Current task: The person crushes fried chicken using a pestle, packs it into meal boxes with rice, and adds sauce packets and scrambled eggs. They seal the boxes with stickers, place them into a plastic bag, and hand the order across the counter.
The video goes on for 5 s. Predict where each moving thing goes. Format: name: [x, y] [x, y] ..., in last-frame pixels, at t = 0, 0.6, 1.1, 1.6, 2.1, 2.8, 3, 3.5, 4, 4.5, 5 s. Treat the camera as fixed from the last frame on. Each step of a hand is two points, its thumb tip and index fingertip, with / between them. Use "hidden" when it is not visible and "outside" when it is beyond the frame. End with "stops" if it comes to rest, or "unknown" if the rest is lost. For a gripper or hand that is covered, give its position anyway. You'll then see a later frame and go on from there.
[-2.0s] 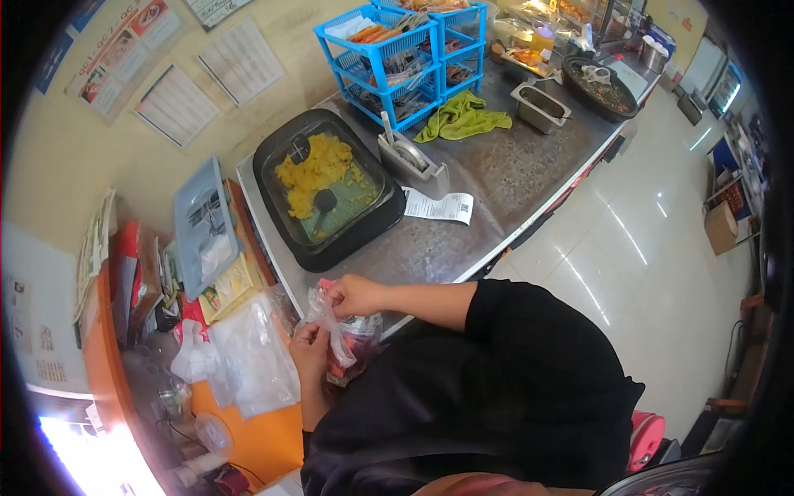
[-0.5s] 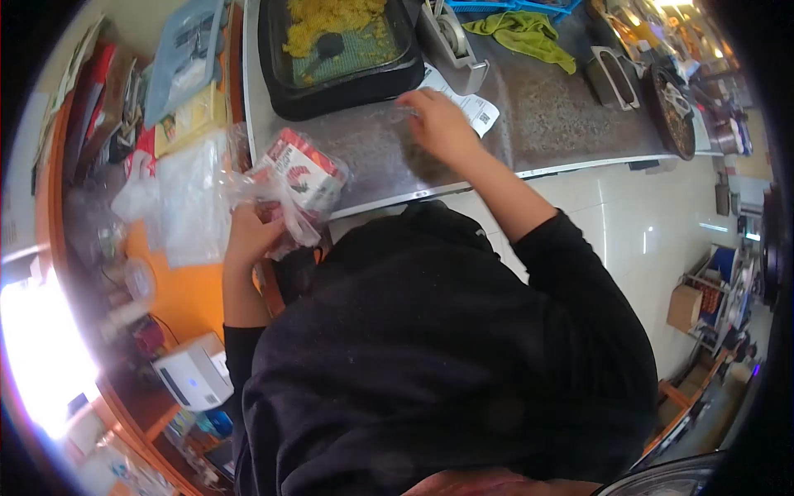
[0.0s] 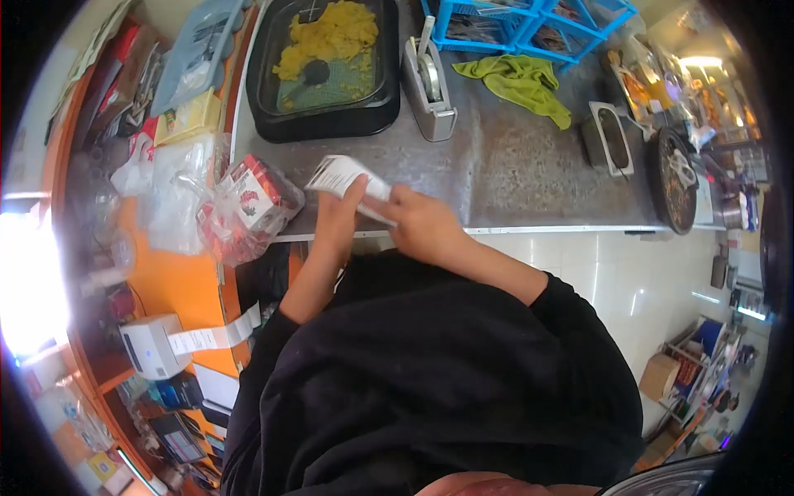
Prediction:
printed order receipt: [351, 186] [386, 168] [345, 157] [258, 200] [262, 210] [272, 198] stops
strip of white printer labels: [217, 335] [217, 335] [217, 335] [217, 335] [217, 335] [217, 335] [206, 336] [195, 343] [200, 344] [195, 347] [210, 340]
small white sticker: hidden hidden hidden hidden hidden hidden hidden hidden [184, 361] [176, 361] [256, 132]
piece of clear tape: hidden [438, 100] [416, 102] [234, 154] hidden hidden hidden hidden hidden hidden hidden
left hand: [355, 180]/[350, 166] [340, 131]/[387, 112] [330, 144]/[338, 120] [272, 223]/[280, 213] [275, 252]/[276, 252] [201, 348]/[205, 359] [201, 339]/[200, 336] [195, 354]/[188, 344] [194, 358]/[186, 347] [194, 354]/[185, 347] [233, 316]/[236, 302]
right hand: [396, 226]/[370, 198] [436, 88]/[438, 97] [417, 119]/[410, 108] [227, 154]/[232, 152] [327, 92]/[325, 75] [264, 282]/[256, 286] [206, 325]/[200, 328] [183, 348]/[177, 348] [178, 354]/[175, 353] [169, 356]/[167, 353] [252, 115]/[255, 110]

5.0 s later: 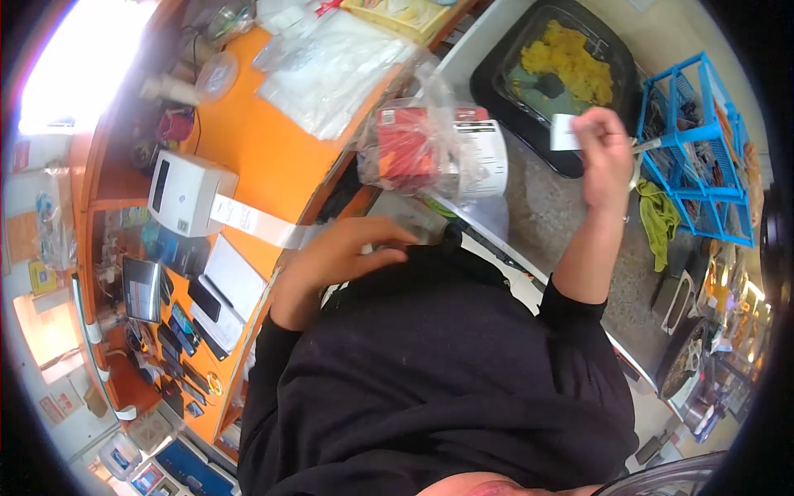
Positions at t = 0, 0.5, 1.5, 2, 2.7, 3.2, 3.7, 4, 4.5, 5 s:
clear plastic bag with red meal boxes: [419, 149] [419, 149] [400, 136] [144, 1] [96, 45] [105, 39] [122, 17] [133, 4] [120, 17] [103, 40]
printed order receipt: [481, 159] [481, 159] [422, 179] outside [77, 66] hidden hidden hidden hidden [78, 57]
strip of white printer labels: [258, 224] [258, 224] [244, 220] [259, 213] [257, 208] [259, 216] stops
small white sticker: [566, 131] [491, 144] hidden hidden hidden hidden hidden hidden hidden hidden
left hand: [400, 258]/[410, 245] [486, 193]/[498, 153] [265, 228]/[264, 217] [254, 225]/[261, 229] [262, 223]/[268, 227] [179, 243]/[184, 241] [162, 285]/[153, 309] [157, 284]/[148, 306] [159, 294]/[150, 313] [85, 261]/[76, 260]
right hand: [577, 119]/[582, 118] [486, 146]/[489, 143] [416, 89]/[424, 106] unknown

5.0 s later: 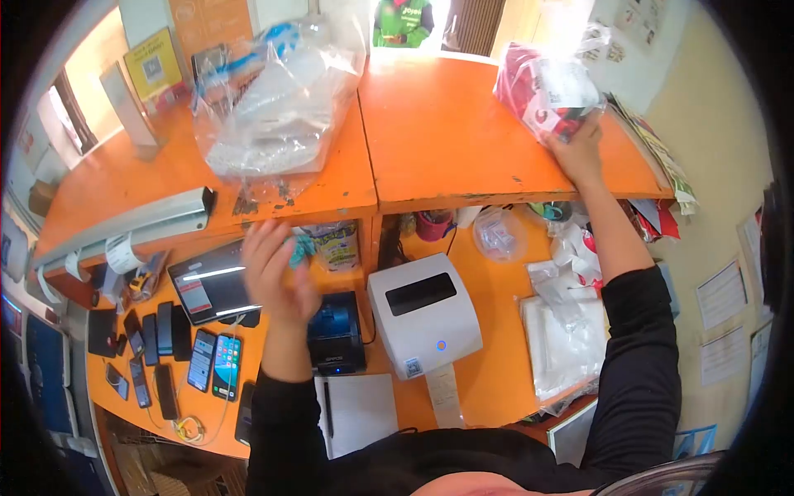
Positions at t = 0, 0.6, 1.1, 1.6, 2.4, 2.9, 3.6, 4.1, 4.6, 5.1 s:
clear plastic bag with red meal boxes: [548, 93] [501, 53] [551, 71] [713, 323] hidden hidden hidden hidden hidden hidden
printed order receipt: [571, 87] [504, 44] hidden hidden hidden hidden hidden hidden hidden hidden
left hand: [299, 263]/[287, 236] [346, 214]/[345, 187] [337, 208]/[335, 187] [597, 415]/[609, 408] outside outside outside outside outside outside
right hand: [545, 131]/[598, 112] [487, 83]/[537, 63] [569, 135]/[577, 121] unknown

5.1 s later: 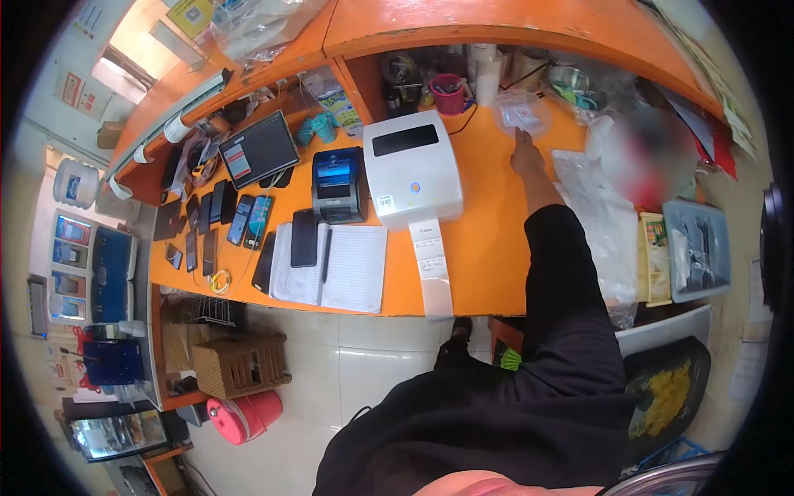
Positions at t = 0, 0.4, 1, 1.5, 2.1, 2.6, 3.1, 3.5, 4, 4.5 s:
translucent plastic measuring cup: [522, 114] [542, 154] [498, 470] outside outside stops
clear labeled zip pouch: hidden [542, 151] [499, 471] outside outside outside outside outside outside outside
stack of small clear zip bags: hidden hidden [495, 488] outside outside outside outside outside outside outside
left hand: [346, 426]/[345, 424] [310, 400]/[307, 394] [461, 483]/[479, 455] outside outside outside outside outside outside outside
right hand: [518, 151]/[518, 134] [544, 199]/[540, 194] outside outside outside outside outside outside outside outside

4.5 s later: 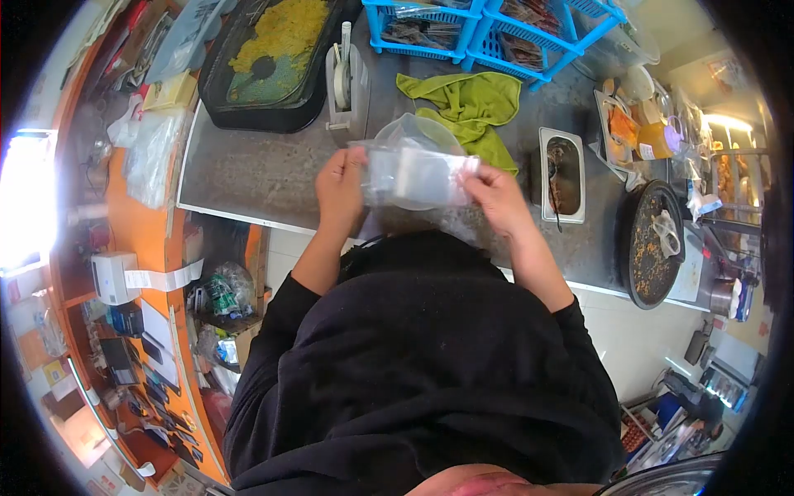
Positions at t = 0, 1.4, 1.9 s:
clear labeled zip pouch: [387, 174] [396, 93] [396, 93]
stack of small clear zip bags: [434, 177] [392, 143] [392, 143]
small zip bag of brown sauce: hidden [402, 56] [359, 138]
left hand: [357, 151]/[364, 158] [342, 129]/[346, 120] [354, 144]/[357, 134]
right hand: [461, 175]/[453, 174] [416, 54]/[411, 57] [497, 43]/[495, 39]

